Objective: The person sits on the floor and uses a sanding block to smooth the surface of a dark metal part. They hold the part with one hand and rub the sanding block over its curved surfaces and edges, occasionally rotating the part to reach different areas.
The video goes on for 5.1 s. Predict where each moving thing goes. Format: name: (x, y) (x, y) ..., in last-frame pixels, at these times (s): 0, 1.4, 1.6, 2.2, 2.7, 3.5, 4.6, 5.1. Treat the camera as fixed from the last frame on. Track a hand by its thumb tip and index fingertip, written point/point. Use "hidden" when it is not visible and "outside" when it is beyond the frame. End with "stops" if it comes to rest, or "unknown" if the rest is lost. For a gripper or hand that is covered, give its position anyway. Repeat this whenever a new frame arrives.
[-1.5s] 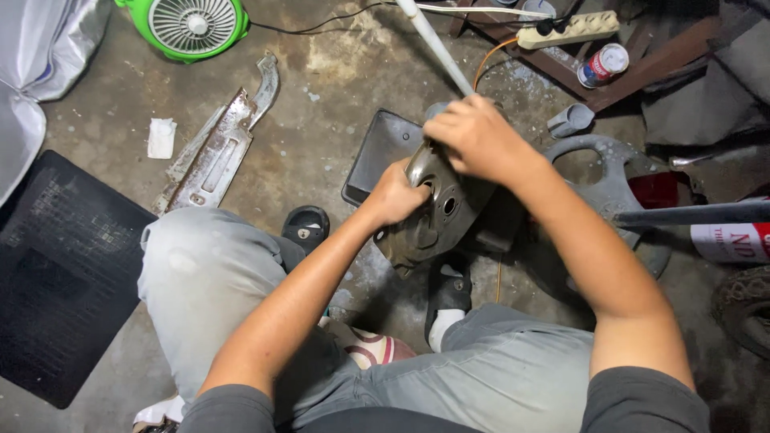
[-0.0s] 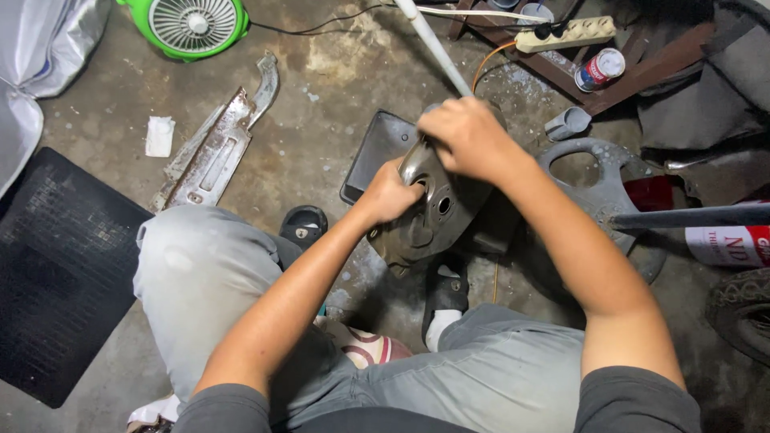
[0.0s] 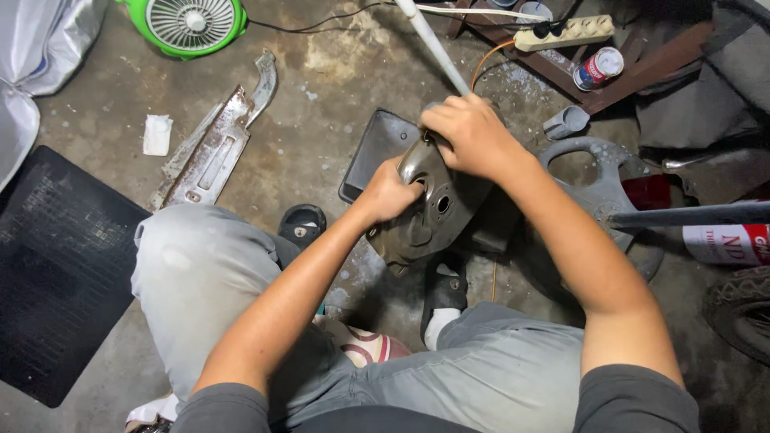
sanding block: hidden hidden hidden hidden hidden hidden (461, 121) (451, 137)
left hand: (424, 184)/(420, 179) (422, 183)/(419, 179) (426, 185)/(422, 179) (424, 185)/(421, 177) (421, 183)/(420, 175) (425, 184)/(424, 176) (425, 184)/(420, 169) (404, 214)/(390, 191)
right hand: (441, 143)/(424, 124) (424, 169)/(407, 154) (437, 154)/(423, 135) (435, 149)/(426, 134) (420, 163)/(413, 151) (416, 186)/(401, 170) (455, 131)/(445, 121) (451, 144)/(443, 130)

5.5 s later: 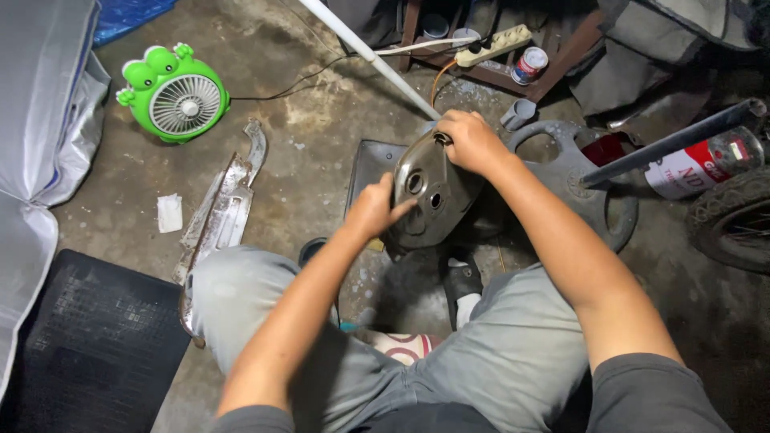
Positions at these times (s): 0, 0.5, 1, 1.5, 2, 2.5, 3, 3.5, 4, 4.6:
dark metal fuel tank: (436, 192) (446, 189) (446, 188) (447, 192) stops
sanding block: (442, 138) (475, 138) (466, 141) (443, 155) (455, 150) (448, 149) (443, 156) (455, 146) (439, 156) (459, 147)
left hand: (413, 205)/(391, 187) (423, 194)/(409, 173) (427, 189)/(413, 173) (424, 184)/(415, 170) (425, 184)/(411, 172) stops
right hand: (450, 143)/(438, 135) (476, 142)/(469, 138) (466, 145)/(456, 139) (439, 161)/(430, 154) (453, 154)/(446, 146) (447, 154)/(439, 147) (437, 158)/(430, 151) (458, 148)/(448, 144) (436, 161)/(428, 155) (459, 151)/(451, 146)

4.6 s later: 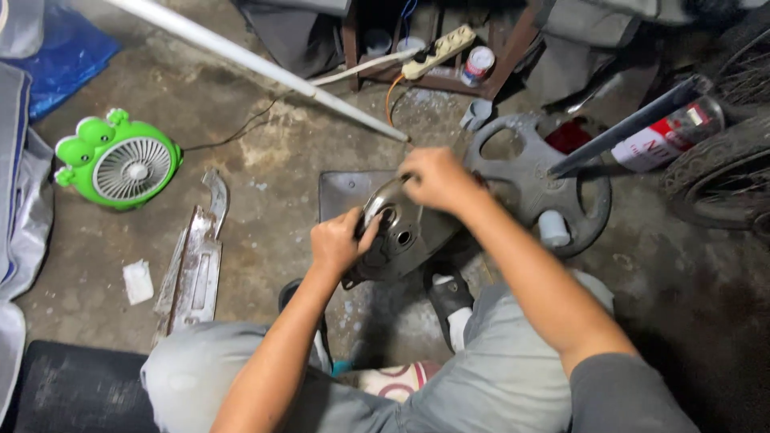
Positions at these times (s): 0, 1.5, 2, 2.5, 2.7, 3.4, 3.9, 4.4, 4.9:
dark metal fuel tank: (410, 226) (406, 227) (398, 236) (407, 230) (403, 230) (400, 234) (405, 228) stops
sanding block: (408, 178) hidden hidden (398, 183) (382, 195) (396, 188) (406, 182) (398, 188) (391, 193)
left hand: (378, 222)/(361, 216) (378, 219)/(355, 224) (373, 226)/(350, 230) (376, 222)/(354, 225) (374, 218)/(353, 221) (373, 218)/(352, 221) (378, 218)/(356, 223) stops
right hand: (409, 182)/(401, 178) (380, 199)/(376, 193) (377, 207)/(374, 198) (395, 185)/(392, 180) (376, 202)/(372, 196) (370, 213)/(367, 204) (404, 184)/(396, 178) (378, 207)/(375, 202) (383, 196)/(379, 193)

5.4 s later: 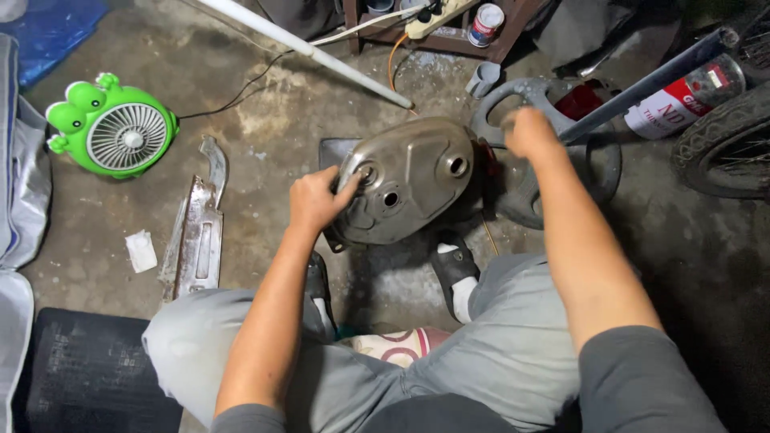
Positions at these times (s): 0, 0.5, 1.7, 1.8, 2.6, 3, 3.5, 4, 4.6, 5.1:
dark metal fuel tank: (402, 180) (407, 181) (403, 197) (400, 202) (412, 186) (415, 186) (416, 190) (414, 181) stops
sanding block: (510, 123) (510, 86) (423, 157) (422, 160) (421, 165) (432, 153) (425, 167) (423, 168) (423, 170) (429, 154)
left hand: (358, 178)/(334, 187) (371, 178)/(348, 189) (383, 185)/(373, 174) (369, 183)/(369, 180) (369, 179)/(373, 173) (370, 180)/(372, 174) (374, 183)/(369, 176) (379, 182)/(377, 178) (373, 187)/(370, 177) (370, 183)/(365, 178)
right hand: (509, 133)/(508, 129) (494, 91)/(490, 82) (429, 168)/(406, 149) (425, 172)/(407, 150) (402, 187)/(388, 163) (409, 173)/(399, 146) (400, 189)/(390, 163) (395, 199)/(386, 167) (398, 201)/(388, 173) (408, 183)/(395, 148)

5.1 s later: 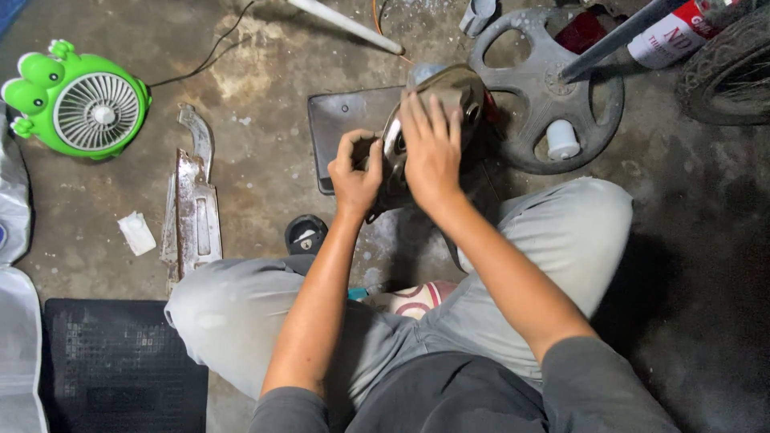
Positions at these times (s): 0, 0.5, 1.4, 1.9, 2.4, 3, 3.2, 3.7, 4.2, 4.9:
sanding block: (438, 103) (437, 106) (432, 119) (437, 103) (421, 137) (411, 149) (412, 151) (421, 115) (407, 152) (410, 149)
left hand: (378, 141)/(372, 136) (379, 142)/(375, 136) (377, 140)/(372, 134) (375, 138)/(369, 129) (357, 134)/(359, 122) (347, 136)/(348, 118) stops
right hand: (417, 137)/(401, 100) (420, 131)/(401, 105) (409, 146)/(395, 128) (412, 123)/(400, 99) (399, 158)/(389, 146) (392, 163)/(382, 153) (390, 175)/(379, 163) (398, 141)/(390, 121) (386, 176)/(377, 166) (391, 168)/(386, 160)

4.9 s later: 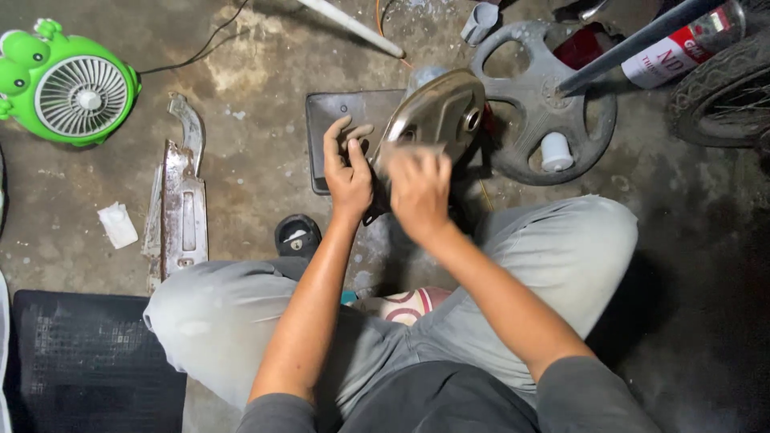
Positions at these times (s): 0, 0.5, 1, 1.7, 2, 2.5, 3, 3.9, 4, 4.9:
sanding block: (414, 155) (428, 138) (426, 124) (425, 122) (425, 122) (407, 160) (420, 121) (408, 137) (422, 115) (411, 126)
left hand: (350, 141)/(349, 120) (352, 141)/(351, 119) (351, 140)/(349, 117) (349, 138)/(344, 116) (351, 137)/(343, 113) stops
right hand: (393, 174)/(389, 165) (393, 157)/(393, 152) (401, 141)/(396, 130) (405, 137)/(396, 124) (404, 136)/(395, 123) (386, 177)/(374, 165) (405, 139)/(390, 121) (400, 153)/(382, 135) (411, 131)/(395, 109) (382, 148)/(384, 121)

